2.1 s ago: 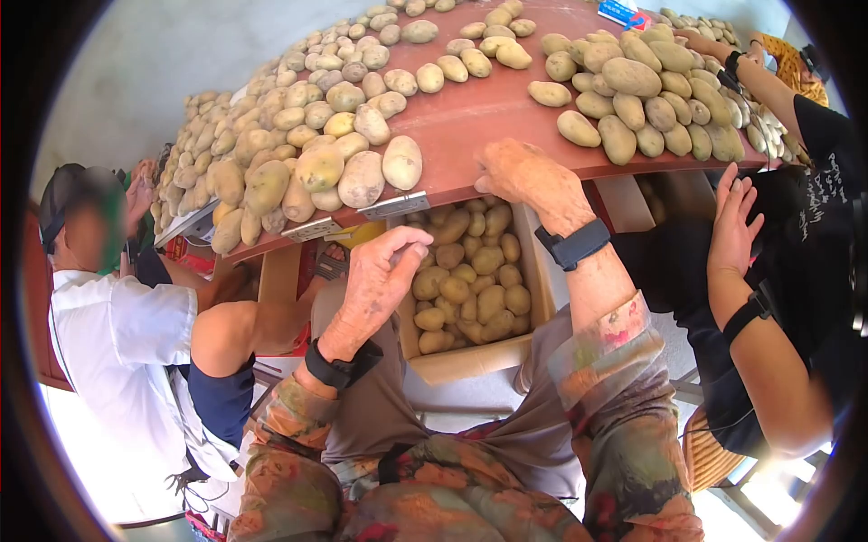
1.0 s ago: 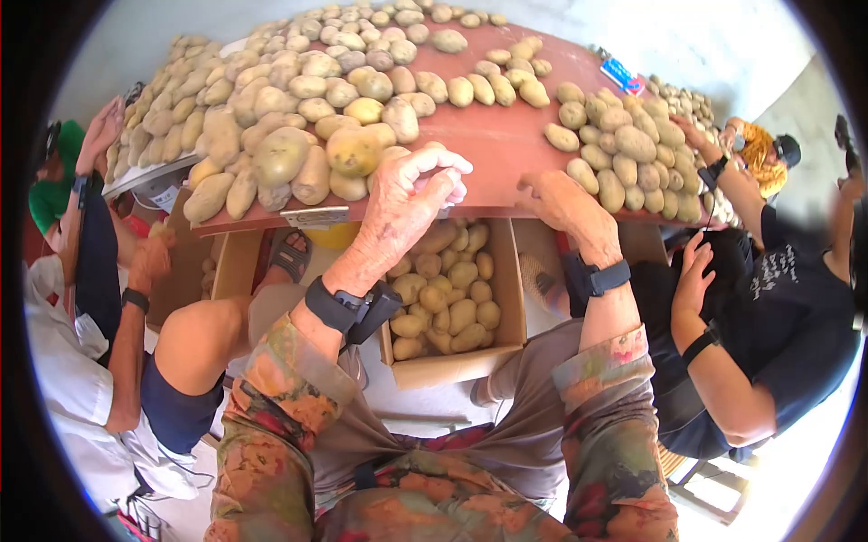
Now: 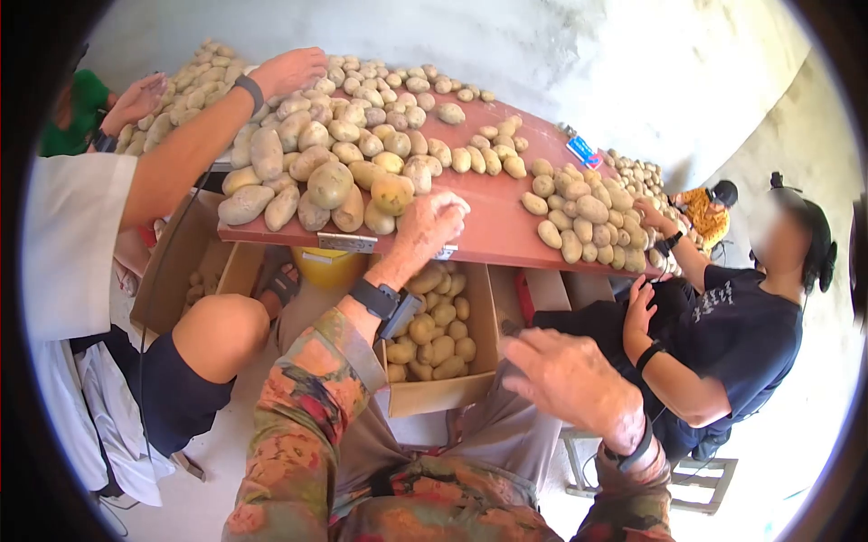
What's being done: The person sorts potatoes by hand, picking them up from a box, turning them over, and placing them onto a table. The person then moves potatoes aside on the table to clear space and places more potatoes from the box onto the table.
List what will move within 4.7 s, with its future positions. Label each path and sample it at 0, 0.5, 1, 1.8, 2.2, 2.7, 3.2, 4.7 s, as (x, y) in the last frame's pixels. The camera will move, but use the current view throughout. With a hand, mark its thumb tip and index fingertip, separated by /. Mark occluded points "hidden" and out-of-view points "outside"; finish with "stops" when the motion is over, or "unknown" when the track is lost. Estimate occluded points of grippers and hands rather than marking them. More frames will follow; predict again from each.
oval tan potato: hidden hidden hidden hidden hidden hidden (403, 194) (366, 183)
left hand: (459, 210)/(464, 214) (439, 198)/(446, 198) (429, 166)/(436, 168) (473, 214)/(476, 211) (464, 211)/(468, 207) (459, 197)/(464, 189) (339, 146)/(345, 136) (331, 148)/(339, 144)
right hand: (514, 380)/(522, 358) (481, 327)/(485, 319) (418, 326)/(420, 322) (408, 257)/(408, 247) (409, 279)/(408, 266) (416, 300)/(411, 281) (408, 204)/(411, 177) (356, 205)/(366, 175)

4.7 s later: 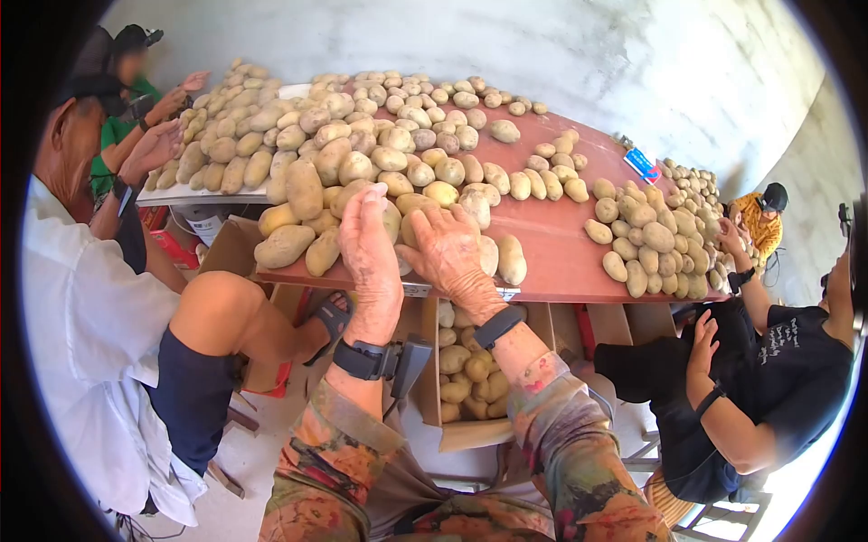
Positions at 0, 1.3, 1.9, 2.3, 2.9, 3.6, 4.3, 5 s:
left hand: (372, 194)/(381, 186) (421, 202)/(429, 193) (414, 200)/(420, 190) (420, 198)/(426, 188) (423, 198)/(428, 190) (430, 200)/(438, 192) (511, 244)/(517, 244) (527, 288)/(513, 296)
right hand: (406, 251)/(416, 218) (489, 406)/(490, 397) (476, 379)/(481, 367) (483, 361)/(487, 347) (475, 361)/(480, 350) (479, 349)/(467, 333) (477, 347)/(482, 324) (540, 336)/(515, 310)

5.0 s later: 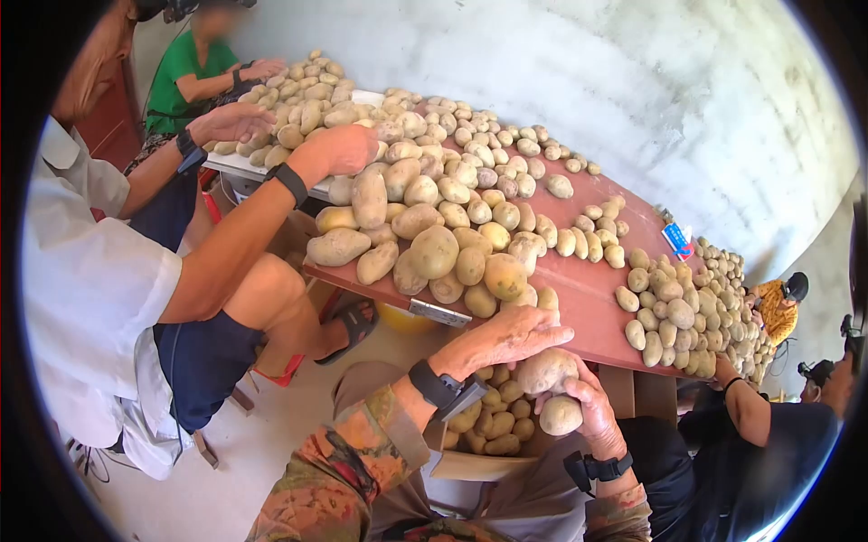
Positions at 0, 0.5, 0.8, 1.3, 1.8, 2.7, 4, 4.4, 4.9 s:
large lumpy potato: (547, 370) (552, 302) (555, 322) (548, 320) (545, 301) (538, 263) (511, 241) stops
small rounded potato: (560, 415) (594, 333) (576, 276) (521, 228) (498, 225) (456, 221) stops
left hand: (565, 339)/(549, 344) (554, 280)/(573, 289) (563, 296)/(575, 306) (550, 287)/(580, 299) (538, 266)/(565, 274) (540, 270)/(526, 241) (477, 239)/(478, 230) (488, 246)/(496, 243) (565, 294)/(569, 304)
right hand: (566, 384)/(547, 357) (629, 292)/(591, 285) (594, 264)/(576, 258) (537, 218)/(532, 202) (557, 231)/(529, 239) (544, 281)/(556, 240) (554, 261)/(553, 243) (569, 333)/(569, 318) (584, 336)/(586, 320)

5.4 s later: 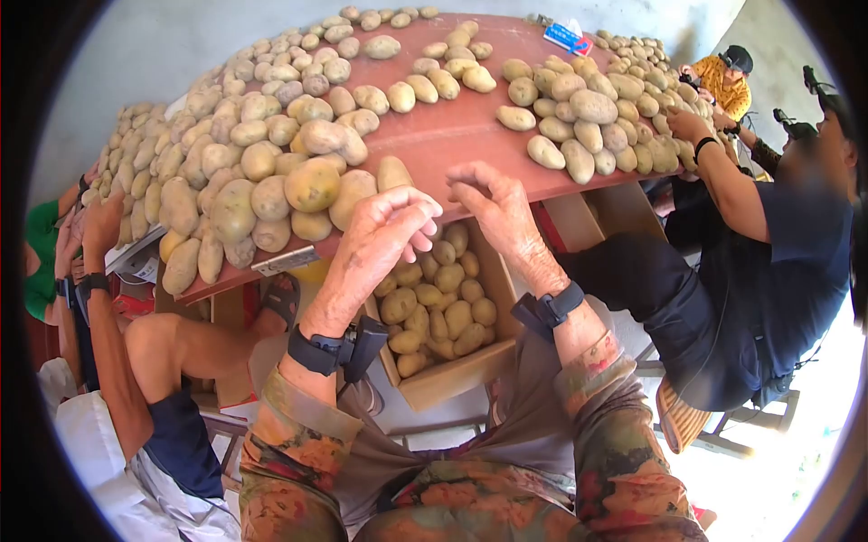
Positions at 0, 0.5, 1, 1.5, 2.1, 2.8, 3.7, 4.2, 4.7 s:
large round potato: hidden hidden hidden hidden hidden (450, 313) (475, 192) (445, 175) (447, 178)
left hand: (426, 206)/(436, 217) (464, 258)/(463, 264) (443, 289)/(437, 286) (420, 305)/(412, 300) (410, 301)/(409, 301) (457, 311)/(451, 294) (446, 228)/(438, 215) (436, 252)/(435, 238) (436, 263)/(437, 251)
right hand: (462, 192)/(453, 176) (470, 224)/(466, 217) (471, 216)/(468, 211) (483, 223)/(479, 215) (478, 226)/(475, 216) (470, 235)/(466, 226) (484, 189)/(477, 173) (457, 167)/(458, 157) (450, 199)/(464, 167)

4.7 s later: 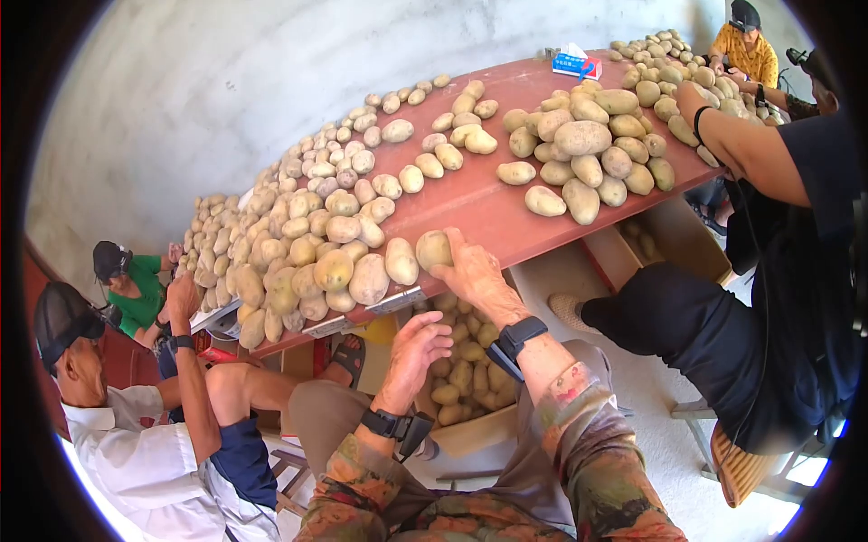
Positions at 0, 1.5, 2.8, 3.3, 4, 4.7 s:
left hand: (433, 326)/(439, 315) (389, 443)/(399, 443) (244, 221)/(245, 219) (270, 222)/(272, 221) (330, 459)/(336, 456) (359, 528)/(363, 528)
right hand: (439, 269)/(451, 238) (436, 265)/(441, 237) (456, 245)/(471, 222) (468, 245)/(479, 231) (485, 264)/(493, 256) (488, 261)/(495, 253)

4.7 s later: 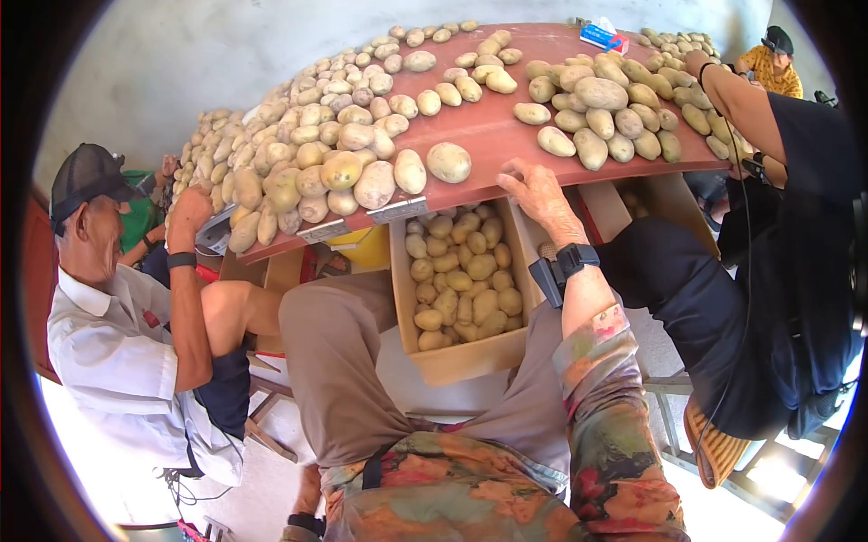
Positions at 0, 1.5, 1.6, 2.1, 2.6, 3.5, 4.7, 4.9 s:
left hand: (326, 458)/(330, 458) (504, 344)/(492, 322) (504, 343)/(497, 319) (482, 342)/(479, 344) (474, 346)/(474, 346) (461, 297)/(453, 297) (482, 265)/(478, 250) (481, 263)/(474, 262)
right hand: (501, 179)/(506, 176) (455, 254)/(458, 242) (451, 255)/(454, 242) (467, 249)/(469, 229) (501, 229)/(505, 210) (517, 243)/(522, 232) (495, 246)/(499, 235) (495, 246)/(498, 234)

